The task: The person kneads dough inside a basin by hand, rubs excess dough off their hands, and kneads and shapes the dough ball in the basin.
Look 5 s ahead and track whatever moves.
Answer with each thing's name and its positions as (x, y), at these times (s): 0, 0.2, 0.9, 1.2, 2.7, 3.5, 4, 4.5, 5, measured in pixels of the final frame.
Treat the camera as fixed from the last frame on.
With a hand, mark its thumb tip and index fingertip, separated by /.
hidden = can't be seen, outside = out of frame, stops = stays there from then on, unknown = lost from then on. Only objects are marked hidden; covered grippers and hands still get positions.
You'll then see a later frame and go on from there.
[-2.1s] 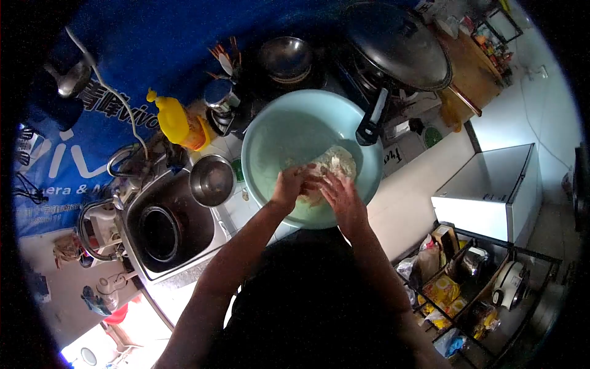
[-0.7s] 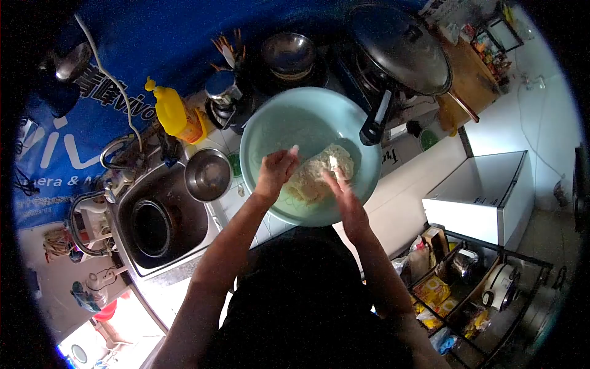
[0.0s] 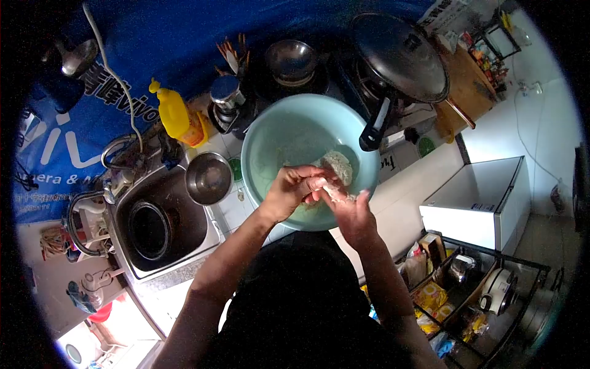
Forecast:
left hand: (324, 181)/(330, 184) (323, 178)/(333, 175) (327, 185)/(326, 187) (338, 180)/(334, 187) (334, 188)/(327, 201) (296, 159)/(302, 177) (322, 181)/(326, 175) (329, 175)/(332, 179) (342, 181)/(335, 198)
right hand: (360, 188)/(318, 182) (374, 180)/(320, 176) (353, 182)/(322, 179) (329, 201)/(328, 179) (322, 195)/(323, 158) (365, 187)/(370, 170) (371, 173)/(347, 167) (361, 176)/(325, 186) (357, 192)/(321, 179)

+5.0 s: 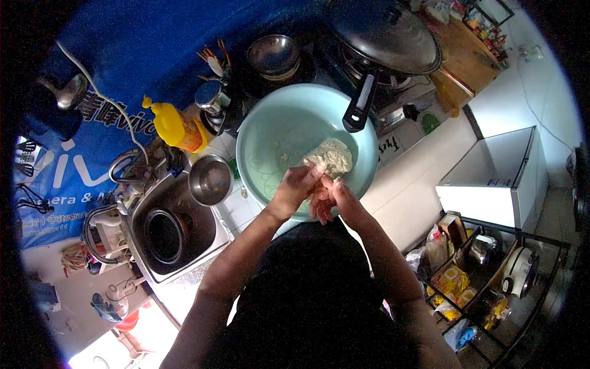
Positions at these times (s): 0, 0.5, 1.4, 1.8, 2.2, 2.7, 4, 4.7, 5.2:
left hand: (326, 166)/(324, 185) (318, 174)/(323, 173) (317, 170)/(323, 165) (299, 162)/(300, 154) (313, 174)/(304, 166) (314, 169)/(311, 163) (308, 164)/(304, 148) (318, 177)/(318, 166) (305, 164)/(292, 147)
right hand: (343, 176)/(310, 167) (373, 162)/(318, 157) (371, 166)/(321, 169) (401, 165)/(371, 156) (394, 162)/(366, 153) (369, 149)/(338, 142) (307, 156)/(299, 136) (272, 176)/(285, 149) (279, 150)/(282, 143)

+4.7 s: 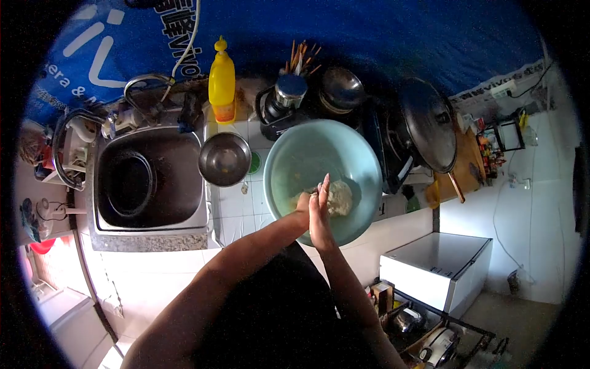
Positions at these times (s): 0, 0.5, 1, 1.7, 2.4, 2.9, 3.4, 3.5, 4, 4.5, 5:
left hand: (317, 208)/(319, 198) (327, 195)/(320, 175) (292, 191)/(304, 181) (319, 170)/(326, 167) (314, 176)/(327, 179) (331, 185)/(324, 172) (324, 199)/(333, 187) (313, 189)/(314, 173) (329, 179)/(326, 166) (333, 180)/(330, 164) (332, 176)/(325, 165)
right hand: (314, 194)/(328, 176) (332, 176)/(322, 169) (328, 171)/(319, 166) (314, 194)/(312, 177) (314, 173)/(318, 159) (313, 201)/(321, 174) (325, 193)/(332, 168) (314, 198)/(321, 170) (341, 176)/(329, 163) (344, 178)/(329, 165) (353, 170)/(331, 161)

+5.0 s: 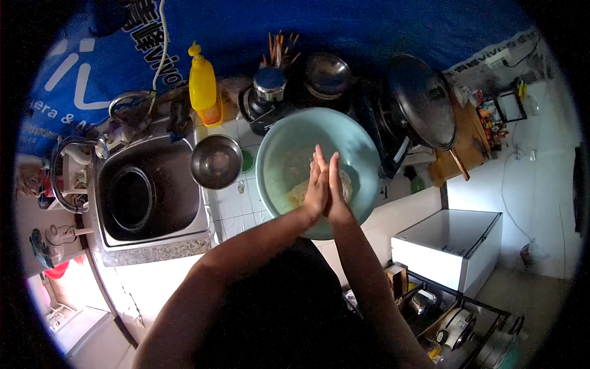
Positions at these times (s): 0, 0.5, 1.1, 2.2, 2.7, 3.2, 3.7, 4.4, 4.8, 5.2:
left hand: (324, 167)/(318, 155) (326, 164)/(332, 162) (311, 150)/(320, 162) (330, 184)/(336, 174) (306, 156)/(323, 161) (339, 173)/(339, 176) (341, 188)/(342, 179) (318, 158)/(335, 164) (318, 171)/(327, 171) (324, 162)/(340, 164)
right hand: (343, 158)/(321, 151) (368, 169)/(340, 147) (369, 180)/(340, 152) (365, 158)/(338, 134) (346, 152)/(343, 143) (329, 161)/(318, 152) (340, 162)/(320, 157) (331, 168)/(347, 149) (324, 175)/(324, 160) (336, 172)/(329, 155)

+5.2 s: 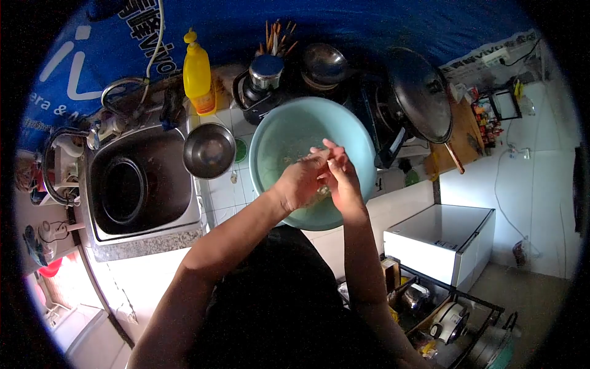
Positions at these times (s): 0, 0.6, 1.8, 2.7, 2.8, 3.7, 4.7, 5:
lump of pale dough: (319, 184) (319, 184) (319, 184) (319, 184) (319, 184) (319, 184) (297, 170) (293, 155)
left hand: (320, 150)/(336, 152) (318, 146)/(317, 161) (310, 146)/(314, 146) (326, 155)/(326, 158) (321, 150)/(322, 159) (303, 154)/(304, 153) (259, 161)/(250, 149) (259, 160)/(250, 145)
right hand: (333, 160)/(325, 143) (331, 161)/(310, 150) (316, 159)/(311, 144) (310, 180)/(315, 153) (305, 182)/(311, 155) (328, 186)/(335, 166) (317, 178)/(322, 167) (287, 149)/(295, 138)

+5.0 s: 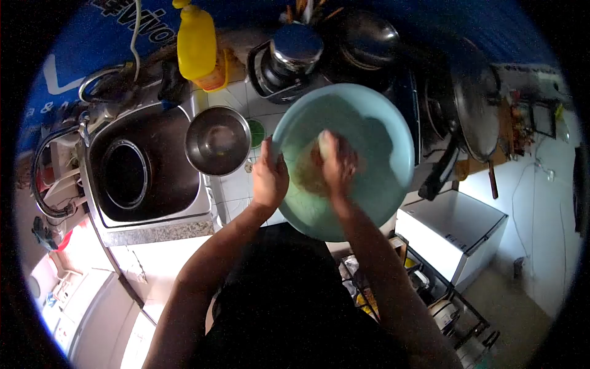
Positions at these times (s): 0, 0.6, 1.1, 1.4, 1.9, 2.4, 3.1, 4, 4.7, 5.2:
lump of pale dough: (324, 168) (315, 170) (322, 166) (327, 149) (330, 187) (324, 170) (324, 170) (324, 170) (324, 170) (349, 195)
light teal plastic basin: (342, 162) (334, 171) (337, 165) (338, 165) (341, 162) (349, 164) (349, 167) (350, 173) (349, 175) (346, 172)
right hand: (316, 147)/(327, 133) (342, 126)/(337, 134) (307, 148)/(319, 138) (319, 120)/(325, 121) (321, 187)/(326, 176) (322, 123)/(322, 122) (366, 159)/(364, 155) (360, 178)/(357, 174) (352, 152)/(350, 148) (328, 205)/(335, 192)

